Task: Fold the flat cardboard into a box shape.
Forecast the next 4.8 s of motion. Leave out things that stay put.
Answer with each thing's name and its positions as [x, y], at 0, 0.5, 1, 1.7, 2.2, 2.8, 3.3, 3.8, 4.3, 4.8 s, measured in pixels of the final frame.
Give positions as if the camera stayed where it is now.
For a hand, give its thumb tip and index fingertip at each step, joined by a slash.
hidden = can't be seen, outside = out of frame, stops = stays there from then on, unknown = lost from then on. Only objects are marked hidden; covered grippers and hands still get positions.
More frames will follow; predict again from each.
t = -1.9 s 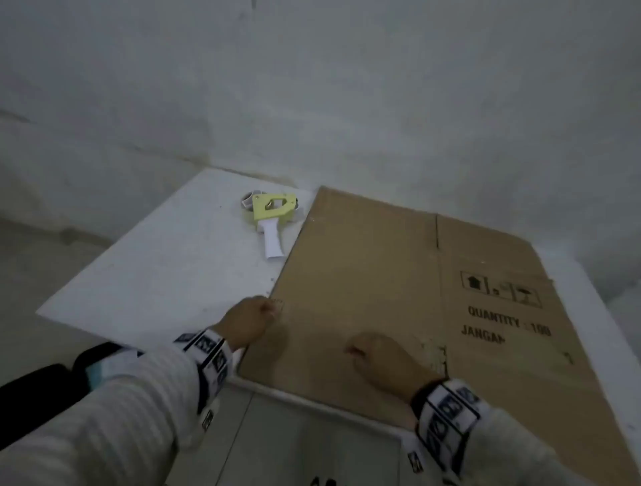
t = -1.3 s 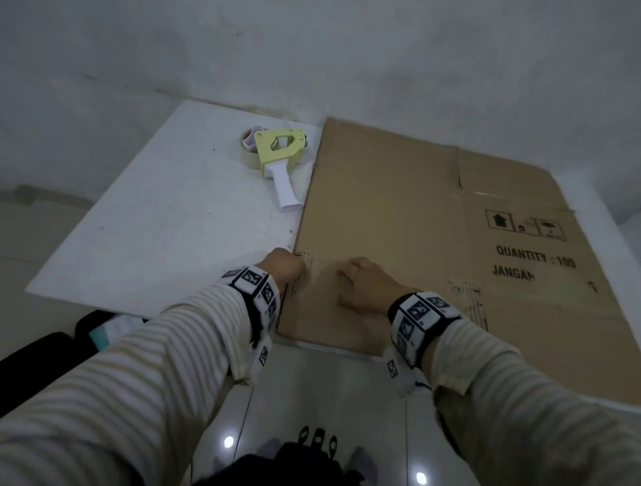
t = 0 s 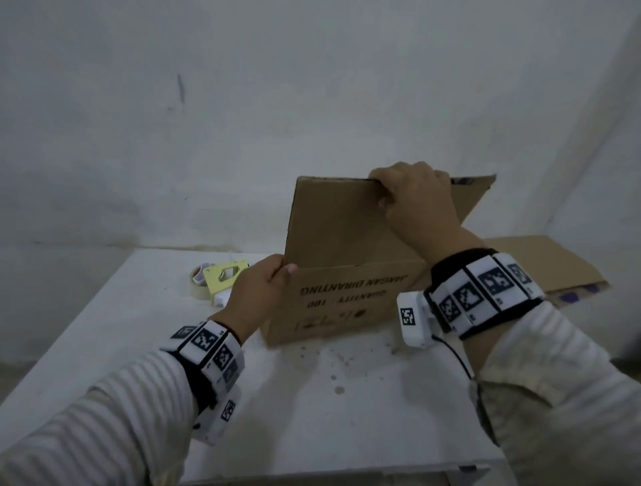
brown cardboard box: [401, 266] [381, 264] [379, 265] [387, 281] [384, 274] [377, 275] [392, 274] [410, 270] [396, 268] [391, 266]
left hand: [295, 262]/[290, 278] [276, 247]/[279, 256] [265, 226]/[289, 242] [277, 237]/[282, 237] [277, 247]/[274, 240] [303, 259]/[307, 244] [324, 249]/[312, 225] [415, 243]/[390, 226] [415, 233]/[396, 216] [420, 234]/[403, 211]
right hand: [387, 191]/[370, 170] [361, 207]/[351, 176] [365, 207]/[351, 188] [376, 236]/[368, 236] [349, 309]/[323, 284] [342, 268]/[330, 234] [417, 262]/[417, 241] [429, 281]/[424, 253] [459, 232]/[467, 213] [453, 220]/[454, 207]

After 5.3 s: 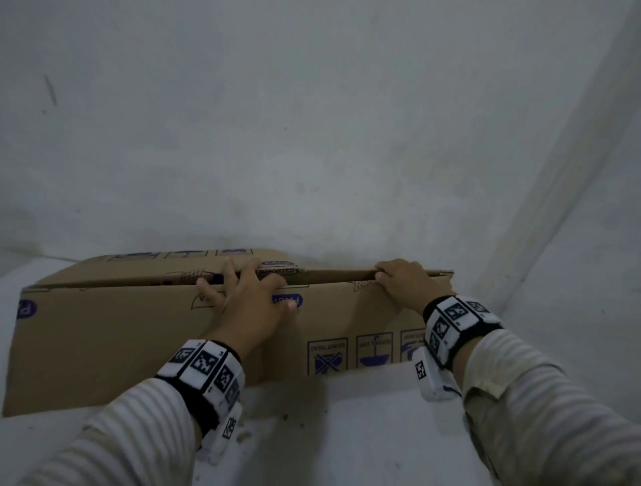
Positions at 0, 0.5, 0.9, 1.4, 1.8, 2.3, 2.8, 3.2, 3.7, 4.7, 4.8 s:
brown cardboard box: [250, 326] [261, 341] [251, 353] [231, 372] [224, 400] [246, 421] [256, 415] [261, 420] [246, 432] [207, 445] [209, 452]
left hand: [296, 299]/[289, 293] [301, 331]/[295, 330] [292, 347]/[285, 347] [214, 386]/[214, 374] [153, 396]/[152, 384] [156, 395]/[139, 382] [140, 414]/[116, 409] [139, 411]/[111, 399] [92, 434]/[78, 368] [70, 351]/[95, 299] [89, 362]/[121, 314]
right hand: [380, 270]/[379, 274] [417, 291]/[421, 298] [426, 288]/[435, 306] [438, 362]/[453, 387] [427, 385]/[444, 421] [420, 401]/[435, 430] [429, 383]/[437, 412] [355, 397]/[358, 396] [110, 410]/[135, 398] [116, 386]/[141, 349] [141, 366]/[199, 321]

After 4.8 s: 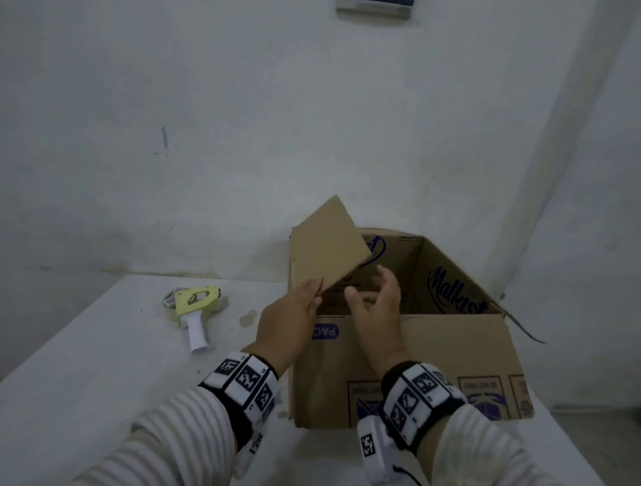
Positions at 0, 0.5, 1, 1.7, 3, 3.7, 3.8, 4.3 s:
brown cardboard box: [401, 326] [393, 324] [362, 321] [355, 318] [384, 317] [372, 318] [373, 316] [358, 318]
left hand: [317, 291]/[319, 268] [350, 311]/[335, 293] [427, 306]/[393, 282] [420, 309]/[387, 281] [301, 345]/[322, 311] [315, 293]/[293, 270] [308, 294]/[302, 277] [313, 247]/[320, 251]
right hand: [351, 288]/[372, 263] [372, 305]/[367, 301] [468, 318]/[481, 305] [479, 329]/[475, 309] [403, 391]/[385, 366] [389, 305]/[393, 283] [389, 303]/[389, 298] [395, 242]/[406, 259]

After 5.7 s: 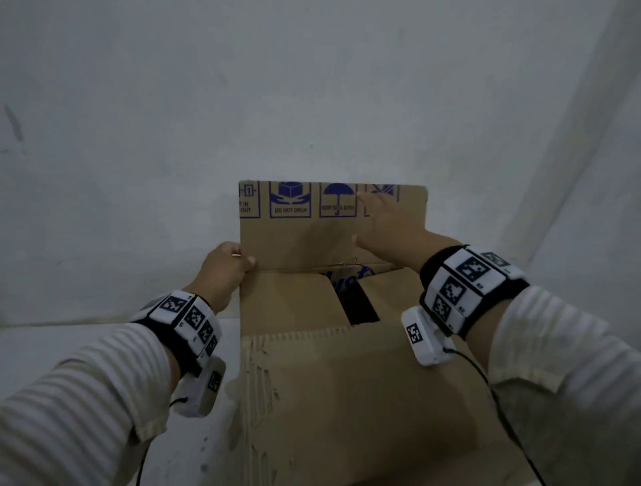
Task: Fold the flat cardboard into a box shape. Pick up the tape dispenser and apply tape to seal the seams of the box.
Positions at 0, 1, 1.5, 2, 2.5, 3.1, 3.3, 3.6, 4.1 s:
brown cardboard box: [356, 356] [353, 383] [338, 371] stops
yellow and white tape dispenser: [91, 390] [91, 390] [91, 390] [91, 390] [90, 374] [11, 291] [16, 278] [70, 269] [163, 243]
left hand: [253, 258]/[255, 257] [265, 350]/[265, 327] [85, 378]/[105, 355] outside [9, 436]/[18, 429] [1, 338]/[62, 352] [15, 309]/[73, 319] [55, 307]/[83, 304] [129, 295]/[161, 294]
right hand: [353, 236]/[357, 192] [376, 348]/[360, 318] [58, 351]/[86, 322] [37, 407]/[40, 413] [83, 429]/[111, 391] [44, 312]/[66, 313] [56, 300]/[76, 301] [86, 300]/[105, 301] [215, 283]/[221, 270]

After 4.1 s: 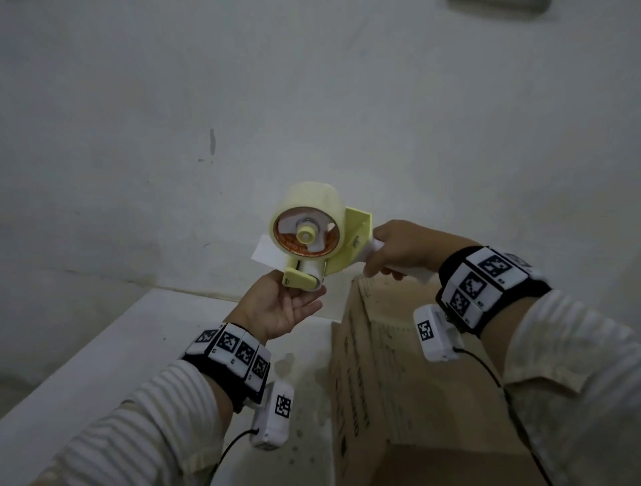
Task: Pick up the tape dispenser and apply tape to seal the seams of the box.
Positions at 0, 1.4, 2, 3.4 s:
yellow and white tape dispenser: [322, 238] [375, 266] [406, 275] [394, 286]
left hand: [291, 273]/[315, 276] [344, 322]/[352, 315] [347, 319]/[353, 319] [360, 330]/[362, 327]
right hand: [364, 273]/[370, 264] [436, 307]/[437, 305] [466, 309]/[478, 310] [456, 324]/[457, 320]

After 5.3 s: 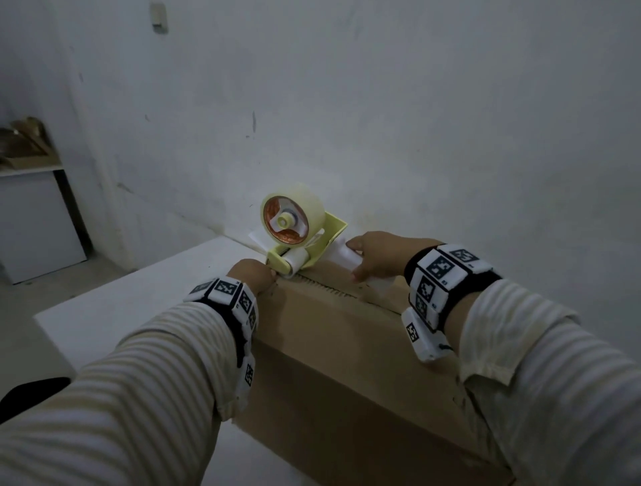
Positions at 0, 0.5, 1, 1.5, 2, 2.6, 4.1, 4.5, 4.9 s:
yellow and white tape dispenser: [302, 233] [355, 250] [383, 262] [414, 273] [448, 289] [493, 309] [556, 345] [539, 355] [576, 381]
left hand: [265, 275]/[256, 279] [269, 271]/[252, 276] [319, 288]/[316, 287] [328, 300]/[324, 275] [381, 324]/[369, 302] [392, 333]/[379, 306] [457, 376]/[430, 322] [463, 370]/[449, 342] [479, 377]/[464, 341]
right hand: [347, 278]/[350, 257] [410, 295]/[397, 269] [438, 315]/[426, 290] [481, 325]/[462, 301] [513, 338]/[495, 317] [557, 367]/[551, 356] [638, 421]/[631, 411] [607, 438]/[611, 438] [610, 467]/[638, 484]

